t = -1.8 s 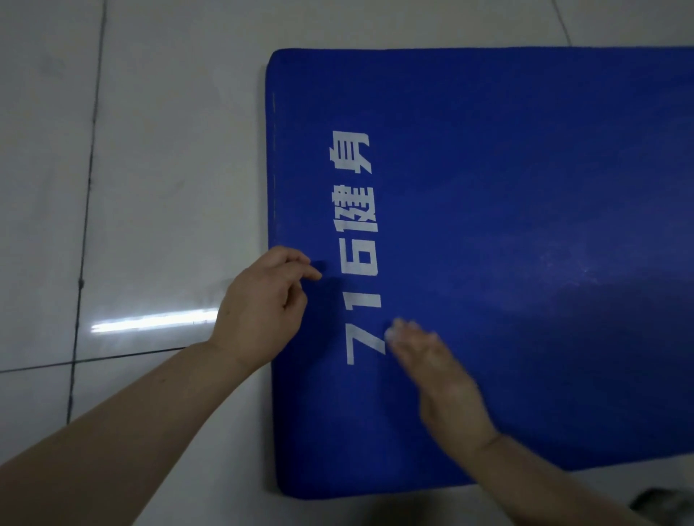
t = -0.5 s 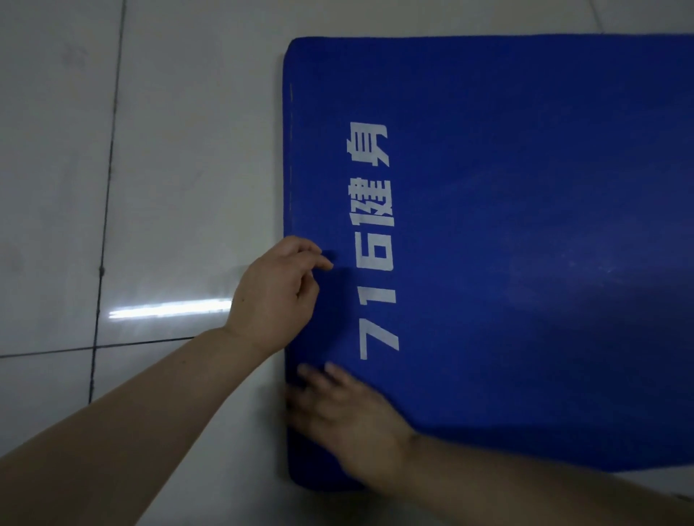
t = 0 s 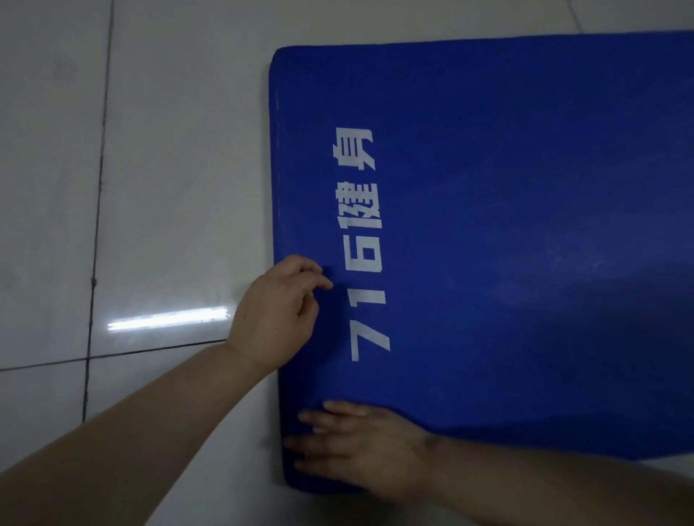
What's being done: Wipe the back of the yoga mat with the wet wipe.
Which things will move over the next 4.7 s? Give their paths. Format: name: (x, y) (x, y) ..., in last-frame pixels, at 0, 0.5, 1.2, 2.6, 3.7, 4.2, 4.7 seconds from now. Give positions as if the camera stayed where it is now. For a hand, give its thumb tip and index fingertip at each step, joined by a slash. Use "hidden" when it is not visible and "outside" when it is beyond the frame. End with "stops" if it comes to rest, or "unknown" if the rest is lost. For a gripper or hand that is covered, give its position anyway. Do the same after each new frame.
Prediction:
white wet wipe: hidden hidden hidden hidden (522, 281) (488, 76) (436, 72)
left hand: (305, 294)/(324, 286) (313, 311)/(333, 304) (331, 333)/(354, 326) (335, 324)/(354, 322) (437, 132)/(435, 88) (429, 116)/(417, 111) (427, 122)/(418, 116)
right hand: (349, 472)/(300, 459) (404, 494)/(350, 475) (460, 385)/(412, 378) (499, 453)/(457, 446) (510, 283)/(504, 256) (473, 71)/(478, 65) (433, 74)/(433, 56)

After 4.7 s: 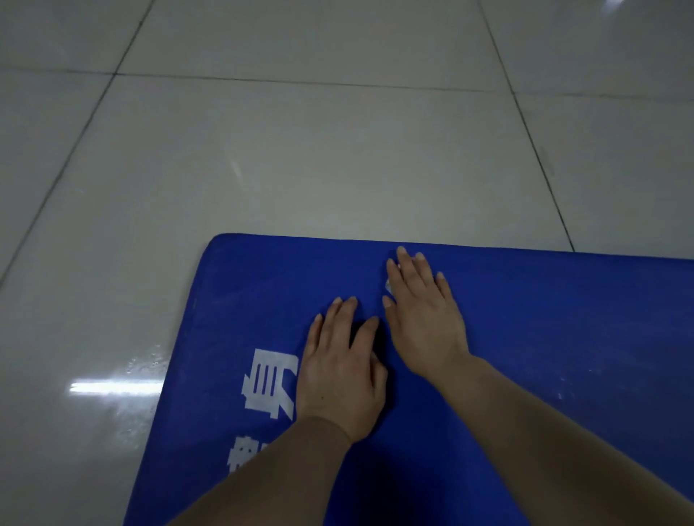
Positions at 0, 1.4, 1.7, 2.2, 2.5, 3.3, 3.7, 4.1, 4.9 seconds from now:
white wet wipe: (394, 283) (392, 251) (500, 259) (490, 275) (484, 282) (437, 305) (439, 305) (424, 300) (472, 324)
left hand: (370, 356)/(368, 329) (369, 355)/(369, 327) (369, 352)/(367, 327) (368, 351)/(367, 327) (367, 349)/(367, 325) (368, 340)/(364, 323) (357, 346)/(330, 312) (354, 344)/(330, 309) (347, 344)/(332, 316)
right hand: (386, 290)/(394, 259) (387, 269)/(372, 226) (494, 271)/(494, 231) (476, 287)/(488, 249) (494, 302)/(502, 260) (425, 329)/(415, 295) (407, 314)/(408, 288) (403, 316)/(410, 277) (452, 338)/(462, 300)

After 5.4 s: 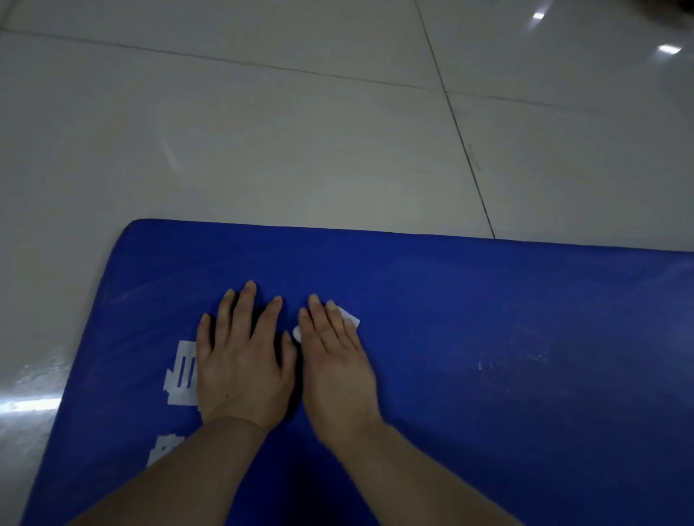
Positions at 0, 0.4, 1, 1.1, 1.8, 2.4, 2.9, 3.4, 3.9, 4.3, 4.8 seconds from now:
white wet wipe: (329, 324) (338, 331) (370, 343) (370, 342) (371, 342) (429, 347) (501, 365) (502, 398) (451, 402) (508, 415) (487, 419)
left hand: (281, 334)/(267, 304) (281, 334)/(267, 304) (280, 332)/(268, 302) (281, 332)/(269, 302) (269, 391)/(256, 348) (273, 385)/(258, 346) (273, 384)/(258, 344) (274, 384)/(259, 341) stops
right hand: (314, 352)/(311, 308) (324, 355)/(335, 307) (362, 367)/(353, 330) (360, 366)/(352, 329) (358, 369)/(349, 334) (415, 372)/(416, 322) (490, 370)/(496, 336) (474, 395)/(494, 366) (410, 408)/(430, 378) (480, 410)/(502, 384) (475, 428)/(493, 387)

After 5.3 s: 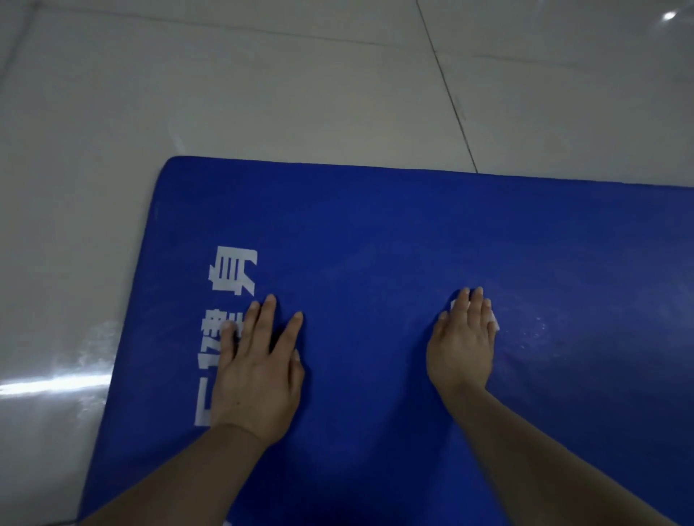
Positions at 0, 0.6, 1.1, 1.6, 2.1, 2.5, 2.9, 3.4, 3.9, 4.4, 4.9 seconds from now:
white wet wipe: (475, 316) (396, 342) (358, 395) (355, 398) (388, 412) (342, 442) (331, 478) (365, 490) (395, 486) (472, 518) outside
left hand: (292, 351)/(289, 318) (290, 351)/(286, 317) (287, 349)/(288, 315) (284, 354)/(289, 321) (273, 409)/(282, 368) (272, 410)/(281, 371) (273, 410)/(282, 370) (272, 409)/(281, 369) (271, 432)/(286, 390) (281, 485)/(299, 436) (282, 487)/(299, 435)
right hand: (447, 313)/(467, 289) (362, 360)/(379, 323) (318, 439)/(321, 391) (338, 435)/(339, 390) (382, 425)/(383, 392) (311, 481)/(322, 428) outside/(301, 473) (329, 522)/(349, 462) (367, 518)/(380, 467) (453, 523)/(474, 478) outside/(445, 511)

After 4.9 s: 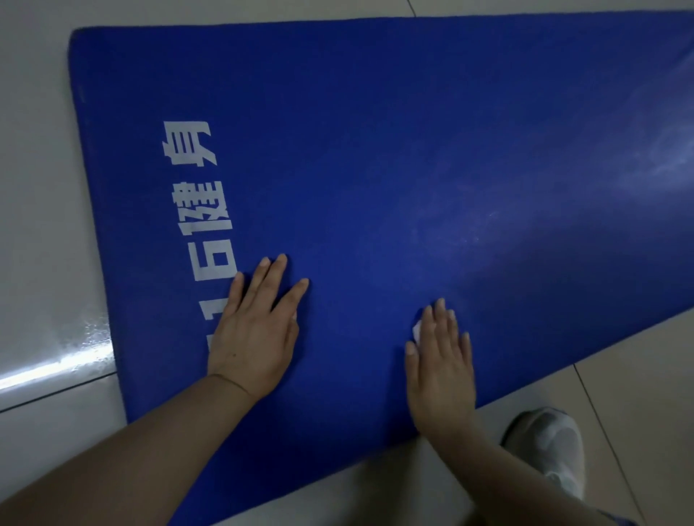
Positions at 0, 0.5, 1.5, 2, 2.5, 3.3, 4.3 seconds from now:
white wet wipe: (422, 332) (423, 378) (413, 370) (442, 354) (407, 264) hidden (472, 189)
left hand: (288, 310)/(294, 278) (290, 310)/(295, 280) (289, 310)/(294, 280) (288, 311)/(294, 282) (288, 320)/(299, 286) (281, 314)/(308, 263) (349, 278)/(334, 189)
right hand: (407, 343)/(425, 306) (422, 398)/(428, 347) (427, 409)/(399, 368) (453, 348)/(438, 317) (420, 294)/(400, 264) (410, 311)/(368, 272) (473, 187)/(472, 185)

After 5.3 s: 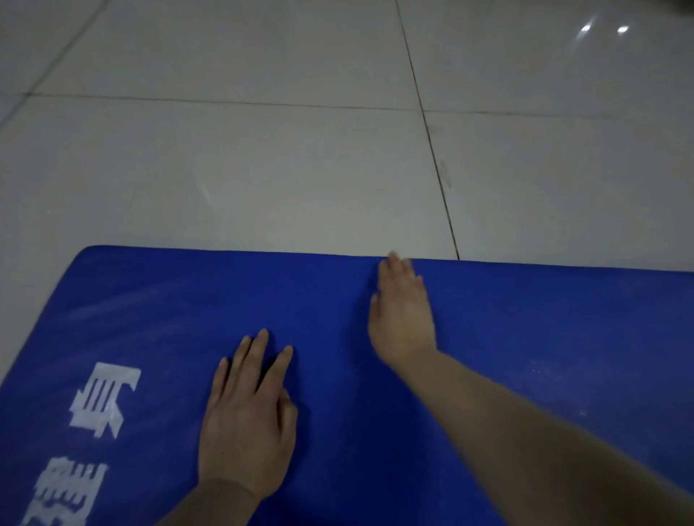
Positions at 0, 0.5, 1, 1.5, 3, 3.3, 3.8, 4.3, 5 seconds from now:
left hand: (279, 392)/(283, 352) (279, 389)/(286, 342) (278, 390)/(285, 345) (281, 385)/(285, 349) (283, 386)/(284, 350) (283, 383)/(282, 348) (283, 381)/(281, 349) (284, 381)/(281, 351) (296, 481)/(293, 443)
right hand: (381, 288)/(392, 251) (388, 284)/(395, 238) (408, 296)/(417, 248) (411, 302)/(432, 276) (367, 309)/(382, 270) (515, 330)/(532, 301) (502, 349)/(526, 318) (515, 380)/(534, 342) (445, 454)/(459, 405)

